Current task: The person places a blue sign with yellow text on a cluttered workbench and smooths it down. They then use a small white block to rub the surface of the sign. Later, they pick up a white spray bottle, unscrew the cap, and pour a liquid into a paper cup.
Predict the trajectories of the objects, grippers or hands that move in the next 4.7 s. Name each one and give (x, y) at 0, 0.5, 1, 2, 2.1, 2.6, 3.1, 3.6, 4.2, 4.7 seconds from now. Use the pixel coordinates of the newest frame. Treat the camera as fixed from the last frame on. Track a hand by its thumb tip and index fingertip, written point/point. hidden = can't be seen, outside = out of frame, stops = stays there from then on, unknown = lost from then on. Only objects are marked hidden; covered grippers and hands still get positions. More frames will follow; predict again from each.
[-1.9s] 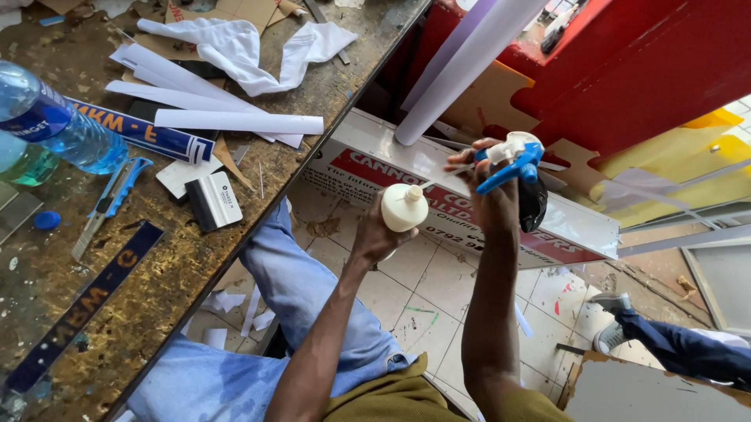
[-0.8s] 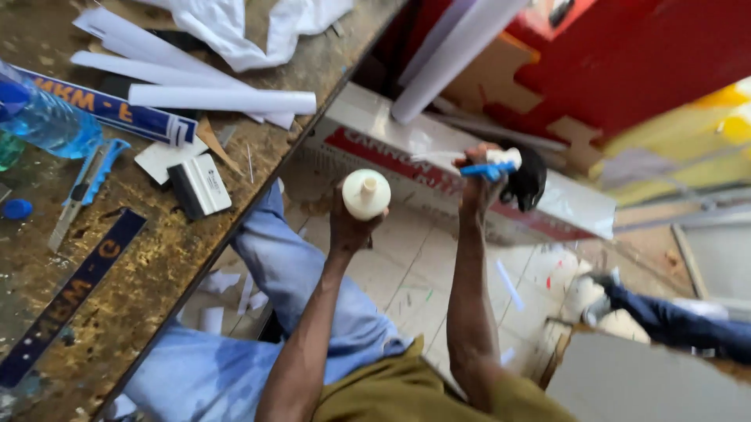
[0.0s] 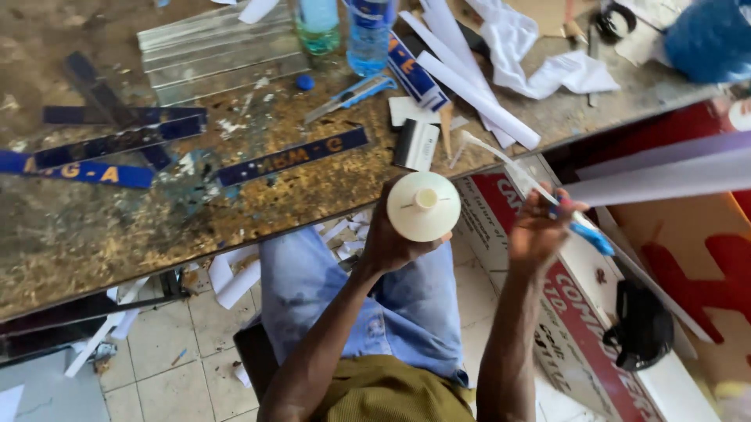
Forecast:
white plastic spray bottle: (421, 210) (328, 229) (320, 216) (352, 195) (356, 195) (363, 209) (355, 197) (346, 178) (350, 198) (351, 203)
blue and white spray head with tube: (577, 225) (380, 127) (362, 125) (359, 106) stops
left hand: (445, 240)/(415, 177) (356, 240)/(318, 208) (353, 239)/(317, 198) (372, 220)/(336, 169) (375, 215)/(340, 166) (380, 227)/(353, 182) (389, 225)/(344, 171) (365, 205)/(317, 154) (359, 214)/(329, 165) (355, 212)/(330, 172)
right hand: (579, 207)/(560, 195) (361, 114)/(349, 122) (333, 117)/(328, 122) (376, 188)/(372, 160) (365, 216)/(377, 168) (346, 232)/(378, 173) (342, 227)/(376, 174) (334, 207)/(362, 156) (333, 220)/(353, 181) (321, 220)/(361, 172)

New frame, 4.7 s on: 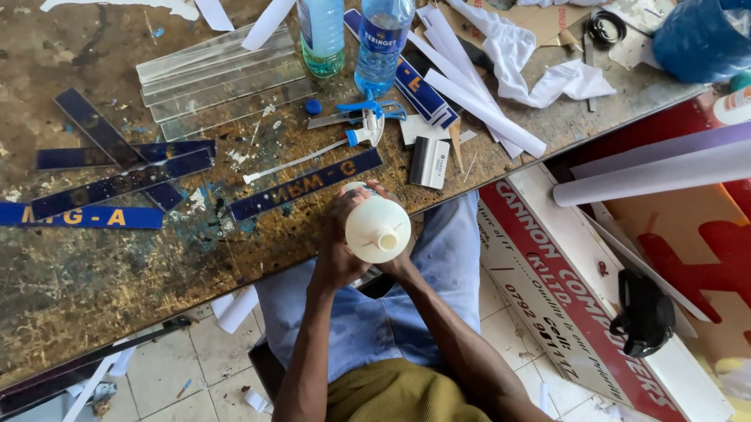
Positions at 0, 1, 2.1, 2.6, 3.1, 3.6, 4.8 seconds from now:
white plastic spray bottle: (374, 225) (365, 201) (389, 172) (520, 66) outside outside (395, 118)
red paper cup: outside outside outside outside outside outside (450, 113)
left hand: (383, 236)/(358, 199) (396, 227)/(362, 190) (425, 191)/(382, 157) (547, 96)/(515, 39) (608, 26)/outside (593, 11)/outside (398, 143)/(383, 90)
right hand: (343, 243)/(378, 192) (363, 235)/(386, 181) (395, 209)/(422, 165) (503, 108)/(551, 65) (615, 7)/(634, 9) outside (437, 132)/(450, 82)

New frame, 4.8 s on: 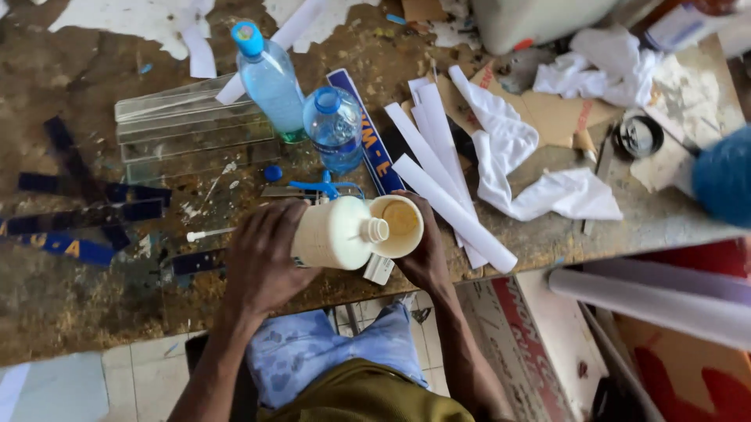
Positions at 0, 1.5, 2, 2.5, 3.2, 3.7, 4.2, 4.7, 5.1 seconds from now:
white plastic spray bottle: (319, 234) (215, 232) (214, 231) (209, 231) stops
red paper cup: (395, 226) (324, 269) stops
left hand: (322, 256)/(306, 209) (210, 228)/(239, 220) (206, 231)/(237, 219) (203, 233)/(230, 220) stops
right hand: (375, 245)/(398, 197) (312, 293)/(333, 242) (311, 294)/(334, 244) (311, 296)/(334, 246) (311, 296)/(333, 245) (309, 293)/(333, 243) stops

